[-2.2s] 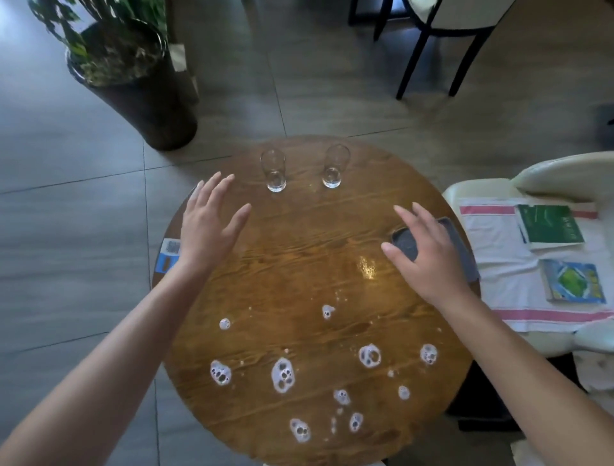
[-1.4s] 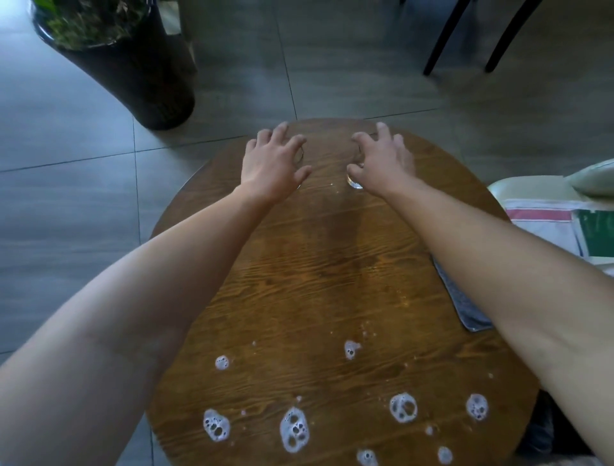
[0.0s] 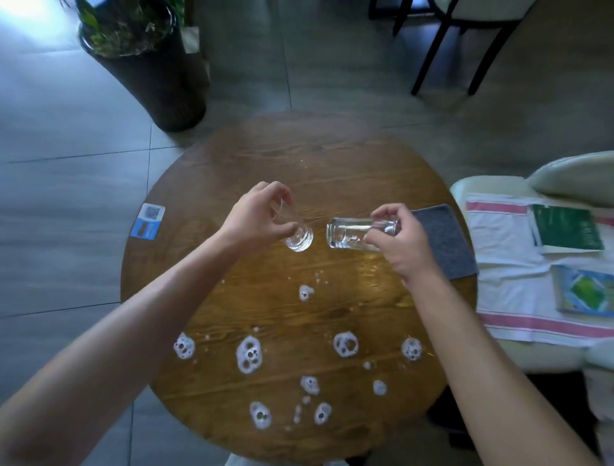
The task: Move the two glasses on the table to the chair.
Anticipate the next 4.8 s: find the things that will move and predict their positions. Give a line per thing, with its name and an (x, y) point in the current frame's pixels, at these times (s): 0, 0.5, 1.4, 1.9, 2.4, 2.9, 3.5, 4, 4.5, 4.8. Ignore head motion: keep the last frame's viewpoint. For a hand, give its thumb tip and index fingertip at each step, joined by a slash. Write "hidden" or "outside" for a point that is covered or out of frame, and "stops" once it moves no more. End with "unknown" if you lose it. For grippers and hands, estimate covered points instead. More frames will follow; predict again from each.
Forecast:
clear drinking glass: (293, 229) (481, 327) hidden hidden outside outside outside outside outside (594, 223)
clear drinking glass: (361, 233) outside hidden hidden hidden outside outside outside outside outside
left hand: (295, 228)/(288, 206) (558, 439)/(596, 261) unknown
right hand: (363, 236)/(370, 217) outside unknown

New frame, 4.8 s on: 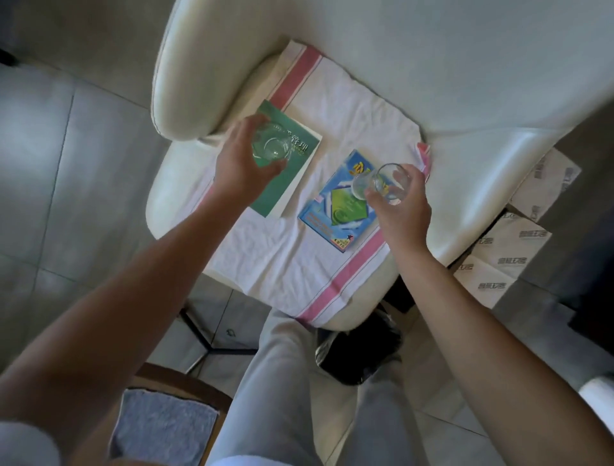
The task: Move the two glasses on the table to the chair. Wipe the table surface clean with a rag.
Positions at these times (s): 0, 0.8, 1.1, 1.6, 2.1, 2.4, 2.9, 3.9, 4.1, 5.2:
clear drinking glass: (381, 184) (362, 198) (360, 188) stops
gray rag: (163, 429) (163, 429) (163, 429) (163, 429) (163, 429) (163, 429) (163, 429) (163, 429) (163, 429) (171, 446)
left hand: (286, 164)/(265, 124) (272, 176)/(261, 119) (280, 192)/(259, 148) outside unknown
right hand: (365, 188)/(393, 170) (359, 212)/(391, 173) (406, 234)/(431, 195) outside unknown

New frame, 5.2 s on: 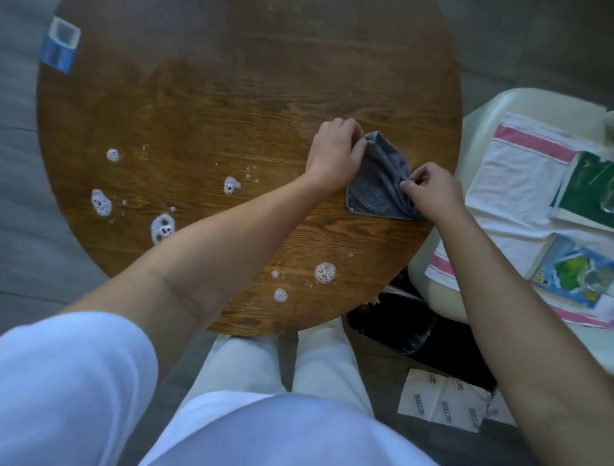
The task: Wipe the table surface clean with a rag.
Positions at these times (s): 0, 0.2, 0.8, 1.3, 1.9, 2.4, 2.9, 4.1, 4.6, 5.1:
gray rag: (381, 183) (378, 184) (326, 254) (241, 338) (284, 377) (340, 322) (333, 317) (295, 283) (294, 192) (276, 258)
left hand: (362, 137)/(359, 138) (358, 148)/(358, 154) (307, 245)/(288, 240) (195, 302)/(210, 310) (258, 341)/(275, 352) (312, 307)/(308, 317) (302, 315)/(305, 328) (197, 151)/(183, 117) (190, 155)/(181, 118) (190, 155)/(180, 118)
right hand: (400, 181)/(409, 182) (402, 184)/(407, 189) (329, 228)/(319, 222) (256, 312)/(228, 308) (290, 377)/(293, 382) (359, 315)/(354, 307) (360, 314)/(358, 315) (276, 276)/(299, 251) (265, 183)/(288, 155) (249, 255)/(263, 221)

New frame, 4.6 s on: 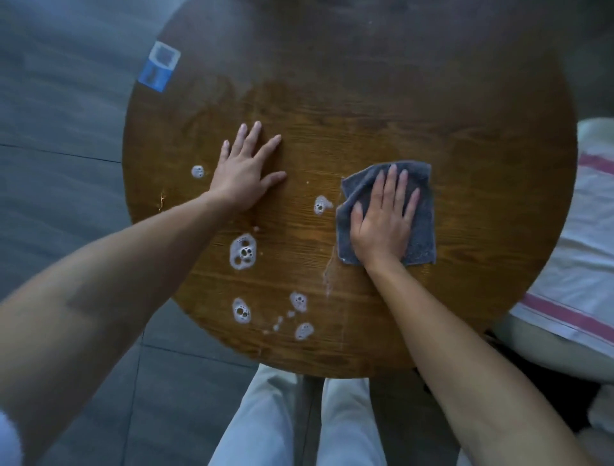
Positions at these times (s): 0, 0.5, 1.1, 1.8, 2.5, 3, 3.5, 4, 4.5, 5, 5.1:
gray rag: (386, 213) (360, 286) (311, 290) (366, 160) (351, 175) (369, 203) (397, 276) (264, 270) (316, 182) (192, 265) (206, 275)
left hand: (282, 172)/(275, 135) (281, 173)/(274, 136) (281, 172)/(275, 135) (280, 173)/(274, 136) (261, 154)/(257, 118) (259, 155)/(256, 120) (268, 156)/(257, 120) (237, 136)/(241, 112) (179, 120)/(181, 94) stops
right hand: (360, 203)/(387, 173) (336, 281)/(352, 244) (284, 291)/(296, 253) (338, 149)/(366, 118) (322, 165)/(349, 132) (346, 188)/(377, 158) (372, 266)/(398, 233) (237, 254)/(266, 229) (297, 155)/(328, 136) (161, 271)/(161, 241) (190, 274)/(191, 241)

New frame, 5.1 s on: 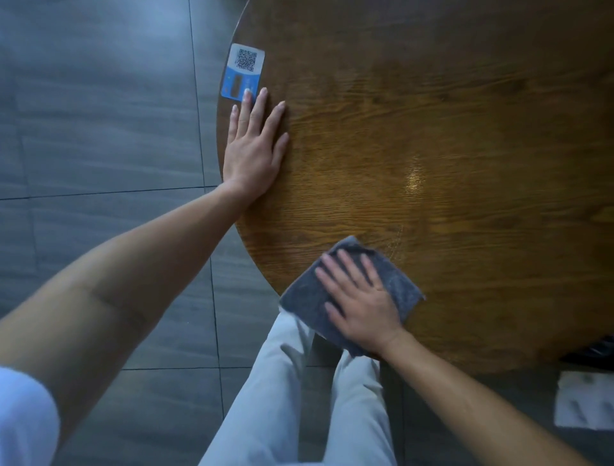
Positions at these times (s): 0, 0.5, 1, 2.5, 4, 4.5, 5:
gray rag: (351, 296) (370, 173) (379, 331) (339, 328) outside outside (555, 322)
left hand: (286, 132)/(279, 102) (278, 147)/(269, 117) (278, 148)/(270, 118) (331, 255)/(328, 225) outside outside (439, 187)/(446, 164)
right hand: (329, 298)/(324, 263) (335, 167)/(349, 129) (351, 340)/(346, 306) (353, 330)/(366, 331) outside outside (561, 306)/(592, 284)

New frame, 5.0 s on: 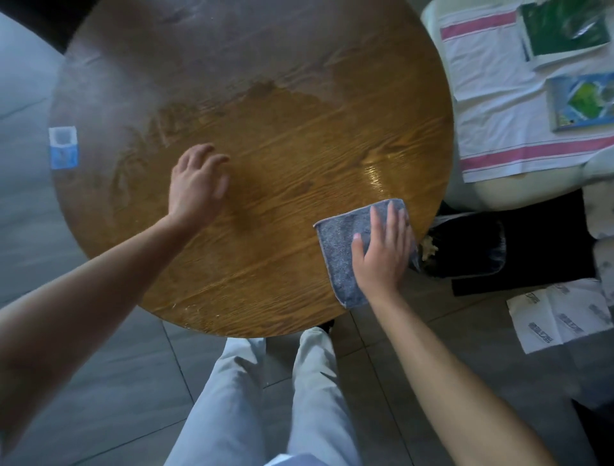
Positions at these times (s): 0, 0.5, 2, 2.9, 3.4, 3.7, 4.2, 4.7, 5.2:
gray rag: (363, 251) (346, 239) (293, 274) (198, 281) (192, 312) (125, 293) outside hidden hidden
left hand: (222, 179)/(223, 160) (127, 190)/(108, 171) (132, 233)/(112, 212) (130, 249)/(122, 228) (145, 257)/(156, 245) (102, 295)/(125, 232) outside unknown
right hand: (359, 236)/(377, 211) (325, 227)/(347, 200) (277, 268)/(289, 239) (172, 290)/(164, 265) (210, 306)/(198, 299) (137, 292)/(122, 273) unknown

